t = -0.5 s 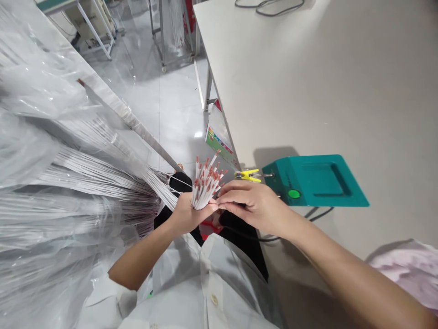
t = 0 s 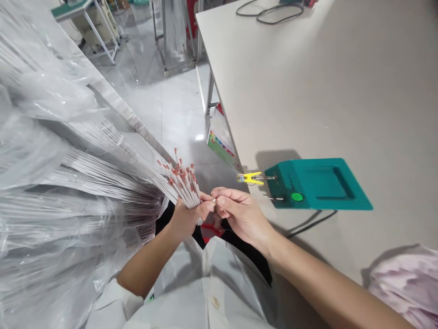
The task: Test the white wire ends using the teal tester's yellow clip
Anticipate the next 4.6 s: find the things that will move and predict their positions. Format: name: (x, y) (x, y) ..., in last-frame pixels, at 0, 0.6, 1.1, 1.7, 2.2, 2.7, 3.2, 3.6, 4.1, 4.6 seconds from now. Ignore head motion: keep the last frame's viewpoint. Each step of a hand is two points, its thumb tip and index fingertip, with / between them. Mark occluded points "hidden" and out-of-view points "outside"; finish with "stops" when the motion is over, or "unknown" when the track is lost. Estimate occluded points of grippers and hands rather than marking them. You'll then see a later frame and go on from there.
bundle of white wires with copper tips: (188, 191) (192, 192) (202, 194) (210, 199) (220, 198) (217, 180) (221, 177) (225, 177) (221, 177) (207, 184)
left hand: (213, 203)/(214, 204) (217, 199)/(218, 204) (227, 201)/(228, 210) (226, 205)/(229, 212) (233, 210)/(236, 209) (235, 189)/(233, 175) (239, 184)/(235, 171) (242, 186)/(237, 173) (240, 187)/(234, 173) (229, 195)/(229, 197)
right hand: (216, 198)/(213, 198) (228, 206)/(223, 207) (232, 201)/(225, 200) (240, 206)/(233, 206) (237, 204)/(233, 203) (266, 178)/(262, 173) (267, 173)/(265, 181) (269, 174)/(265, 181) (258, 183)/(253, 167) (236, 198)/(230, 191)

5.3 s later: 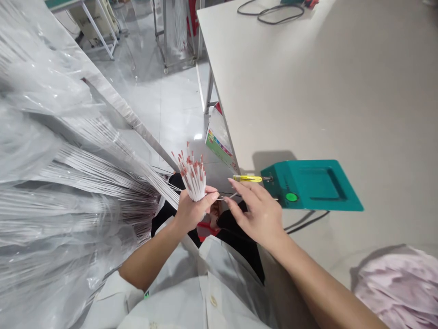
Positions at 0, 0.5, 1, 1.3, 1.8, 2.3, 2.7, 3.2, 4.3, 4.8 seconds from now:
bundle of white wires with copper tips: (195, 183) (194, 177) (213, 186) (214, 185) (188, 195) (118, 212) (109, 221) (116, 217) (138, 210) (138, 214)
left hand: (217, 193)/(217, 194) (217, 187)/(211, 190) (235, 206)/(224, 198) (226, 204)/(221, 203) (206, 215)/(200, 221) (139, 238)/(140, 236) (125, 248)/(128, 244) (132, 240)/(133, 237) (158, 236)/(156, 234) (158, 241)/(155, 239)
right hand: (229, 198)/(226, 185) (208, 208)/(204, 215) (200, 223)/(192, 210) (206, 223)/(196, 214) (205, 215)/(198, 215) (166, 197)/(168, 192) (165, 179)/(166, 174) (184, 172)/(188, 169) (185, 182)/(177, 176) (194, 189)/(192, 185)

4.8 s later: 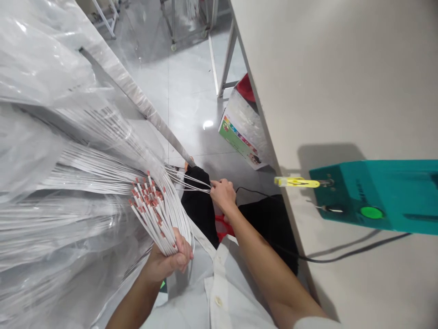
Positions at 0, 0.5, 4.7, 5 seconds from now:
bundle of white wires with copper tips: (157, 222) (165, 230) (171, 197) (172, 187)
left hand: (185, 259)/(179, 252) (192, 269)/(185, 263) (186, 219)/(185, 221) (188, 204)/(187, 206)
right hand: (214, 185)/(210, 181) (181, 219)/(181, 211) (92, 74)/(93, 73) unknown

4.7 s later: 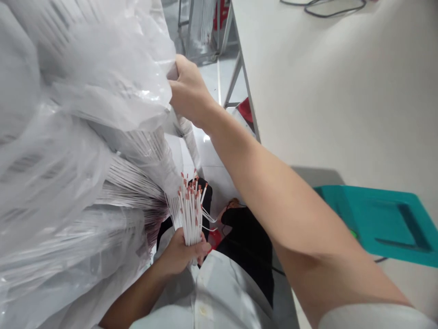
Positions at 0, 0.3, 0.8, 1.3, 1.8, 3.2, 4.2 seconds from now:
bundle of white wires with copper tips: (191, 217) (195, 207) (217, 198) (231, 193) (217, 181) (232, 199) (222, 196)
left hand: (211, 245)/(204, 246) (213, 229)/(209, 230) (239, 225)/(230, 227) (256, 225)/(247, 226) (247, 201)/(238, 205) (262, 234)/(258, 233) (252, 223)/(251, 225)

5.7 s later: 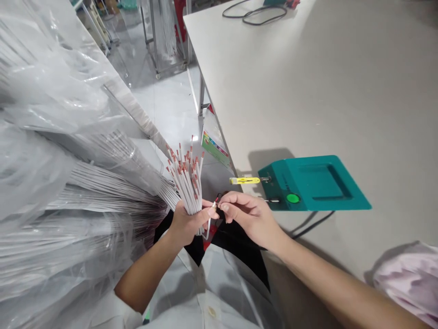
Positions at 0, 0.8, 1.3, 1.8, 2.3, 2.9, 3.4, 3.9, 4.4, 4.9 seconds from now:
bundle of white wires with copper tips: (190, 188) (193, 191) (191, 188) (205, 196) (202, 192) (204, 184) (210, 171) (211, 169) (212, 170) (198, 178)
left hand: (213, 208)/(215, 209) (217, 210)/(218, 213) (215, 208)/(216, 212) (221, 217)/(220, 218) (222, 213)/(220, 214) (224, 204)/(221, 188) (232, 191)/(230, 178) (234, 187)/(229, 175) (232, 189)/(227, 177) (224, 201)/(219, 200)
right hand: (220, 202)/(220, 207) (219, 203)/(217, 209) (233, 205)/(225, 200) (228, 212)/(226, 219) (236, 209)/(231, 209) (259, 188)/(251, 176) (254, 182)/(251, 176) (255, 178)/(258, 180) (250, 188)/(245, 169) (232, 198)/(223, 194)

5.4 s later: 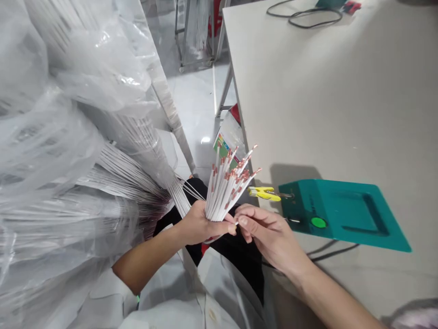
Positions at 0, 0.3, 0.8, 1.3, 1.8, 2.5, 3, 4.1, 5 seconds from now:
bundle of white wires with copper tips: (222, 194) (219, 193) (216, 187) (209, 190) (200, 183) (222, 192) (211, 193) (211, 196) (200, 191)
left hand: (236, 226)/(236, 230) (233, 224)/(231, 222) (233, 214)/(229, 214) (228, 215)/(225, 216) (221, 199)/(219, 203) (234, 212)/(233, 213) (230, 207)/(233, 215) (228, 208)/(229, 211) (220, 218)/(218, 222)
right hand: (238, 216)/(235, 221) (238, 216)/(235, 219) (235, 209)/(225, 200) (229, 201)/(230, 210) (225, 210)/(224, 220) (235, 207)/(232, 208) (236, 202)/(233, 209) (232, 204)/(232, 210) (228, 218)/(225, 217)

